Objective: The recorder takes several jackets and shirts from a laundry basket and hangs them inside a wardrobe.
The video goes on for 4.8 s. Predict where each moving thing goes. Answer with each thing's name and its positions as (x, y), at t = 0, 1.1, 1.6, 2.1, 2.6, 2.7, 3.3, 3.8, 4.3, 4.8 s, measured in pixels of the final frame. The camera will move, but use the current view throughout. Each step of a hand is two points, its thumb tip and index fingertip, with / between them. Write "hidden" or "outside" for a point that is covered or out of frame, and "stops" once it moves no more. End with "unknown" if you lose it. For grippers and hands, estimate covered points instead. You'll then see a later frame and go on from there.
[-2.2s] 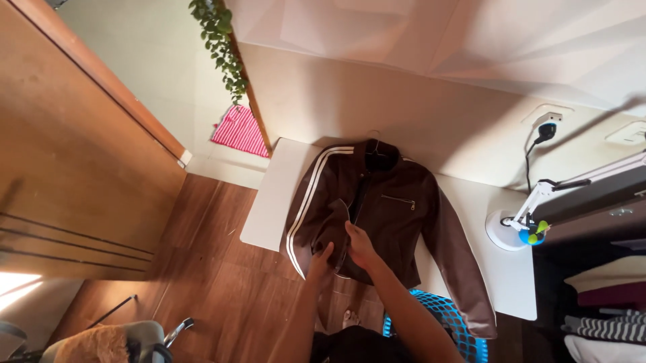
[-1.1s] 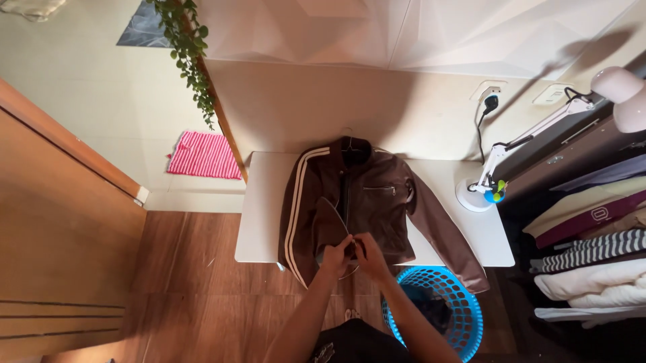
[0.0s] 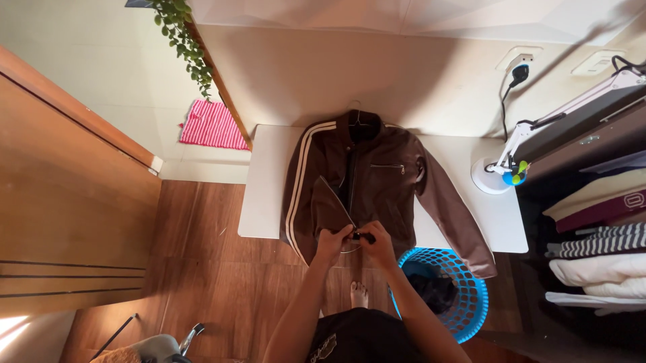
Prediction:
left hand: (350, 226)/(351, 231) (351, 229)/(351, 235) (351, 232)/(349, 238) (347, 224)/(348, 228) (344, 222)/(343, 234) (344, 223)/(342, 235) (343, 223)/(340, 234) (340, 224)/(343, 233) (344, 237)/(344, 248) (341, 239)/(345, 245)
right hand: (363, 237)/(362, 230) (359, 236)/(361, 231) (356, 237)/(358, 233) (353, 234)/(352, 228) (348, 238)/(351, 235) (347, 237)/(350, 236) (347, 233)/(351, 230) (347, 232)/(347, 232) (348, 232)/(350, 233) (344, 235)/(345, 237)

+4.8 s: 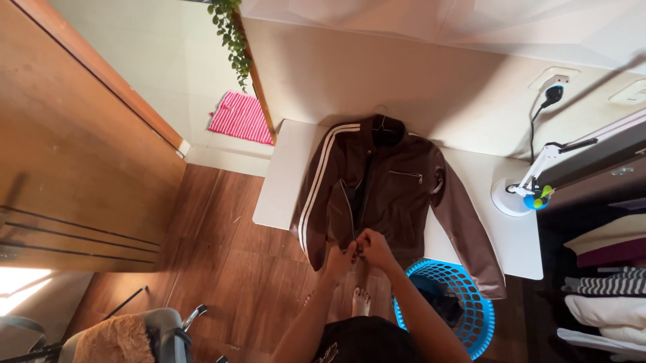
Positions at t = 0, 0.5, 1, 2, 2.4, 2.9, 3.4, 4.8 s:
left hand: (356, 242)/(359, 249) (357, 243)/(354, 255) (352, 262)/(354, 263) (344, 264)/(346, 270) (349, 267)/(348, 274) (353, 271)/(355, 278) (359, 277)/(366, 284) (369, 232)/(361, 233)
right hand: (359, 239)/(359, 241) (360, 237)/(359, 236) (354, 260)/(355, 259) (351, 269)/(353, 265) (351, 272)/(355, 262) (352, 266)/(352, 265) (368, 240)/(367, 237) (366, 221)/(364, 220)

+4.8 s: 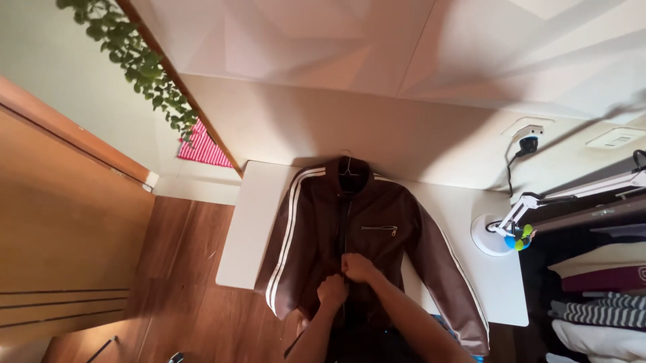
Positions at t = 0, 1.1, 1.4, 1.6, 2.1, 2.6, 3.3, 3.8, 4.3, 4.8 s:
left hand: (347, 282)/(339, 282) (345, 259)/(340, 261) (343, 263)/(339, 261) (345, 267)/(340, 267) (346, 266)/(340, 268) (349, 265)/(344, 267) (350, 249)/(345, 258) (348, 242)/(343, 248) (351, 247)/(346, 255) (337, 251)/(337, 247)
right hand: (343, 271)/(342, 269) (347, 251)/(346, 252) (344, 251)/(344, 250) (345, 254)/(342, 250) (346, 258)/(343, 256) (346, 234)/(350, 232) (351, 241)/(350, 236) (348, 240)/(348, 236) (354, 229)/(353, 225) (344, 245)/(346, 242)

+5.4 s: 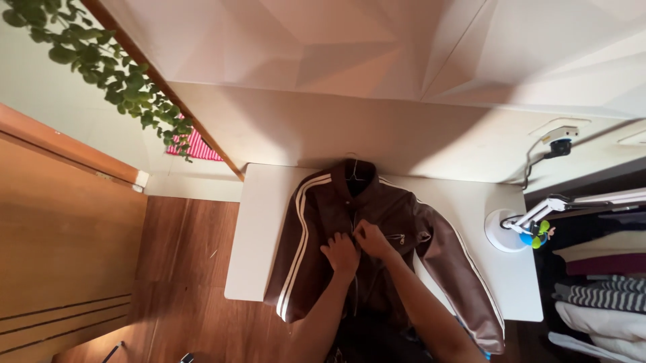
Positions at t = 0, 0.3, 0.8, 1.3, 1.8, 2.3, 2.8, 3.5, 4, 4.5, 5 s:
left hand: (356, 246)/(347, 242) (356, 246)/(351, 240) (354, 249)/(351, 245) (341, 211)/(344, 197) (357, 193)/(360, 189) (352, 192)/(353, 190) (358, 190)/(352, 184) (360, 193)/(360, 194) (359, 193)/(355, 191) (344, 196)/(336, 193) (336, 195)/(332, 192)
right hand: (354, 233)/(357, 231) (355, 233)/(356, 231) (353, 232)/(355, 231) (365, 198)/(362, 184) (371, 204)/(372, 196) (370, 195)/(373, 185) (367, 200)/(371, 194) (362, 201)/(370, 190) (360, 203)/(369, 195) (361, 206)/(365, 198) (357, 204)/(353, 193)

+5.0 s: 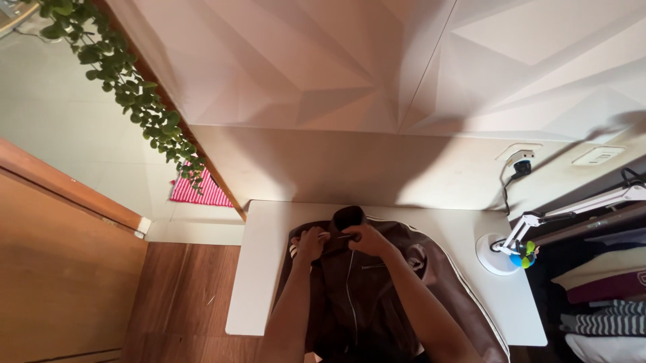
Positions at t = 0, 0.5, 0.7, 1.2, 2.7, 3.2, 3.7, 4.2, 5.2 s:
brown leather jacket on a hanger: (357, 288) (361, 291) (369, 310) outside outside outside outside outside outside
left hand: (329, 235)/(326, 233) (324, 235)/(314, 228) (339, 249)/(329, 234) (323, 298)/(325, 283) outside outside outside outside/(586, 362) outside
right hand: (348, 242)/(344, 231) (378, 207)/(369, 203) (381, 207)/(376, 207) (446, 294)/(450, 274) outside outside outside outside outside

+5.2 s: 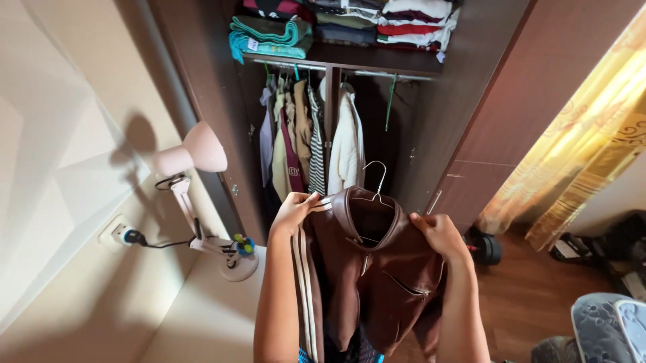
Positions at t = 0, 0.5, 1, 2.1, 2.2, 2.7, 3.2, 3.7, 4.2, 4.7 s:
brown leather jacket on a hanger: (371, 274) (373, 248) (379, 214) (379, 180) (379, 181) (376, 181) (374, 151) (391, 122) (386, 122) (379, 133)
left hand: (315, 192)/(313, 198) (327, 174)/(329, 186) (347, 181)/(332, 178) (394, 172)/(381, 153) (394, 177)/(367, 161) (386, 159)/(389, 166) (376, 132)/(369, 132) (403, 103)/(392, 97) (392, 90)/(383, 81) (378, 93)/(372, 85)
right hand: (412, 215)/(417, 226) (418, 207)/(422, 221) (409, 187)/(417, 205) (386, 195)/(388, 179) (384, 188)/(389, 173) (380, 174)/(386, 164) (374, 147)/(375, 141) (394, 111)/(399, 106) (383, 93)/(386, 91) (375, 94)/(376, 93)

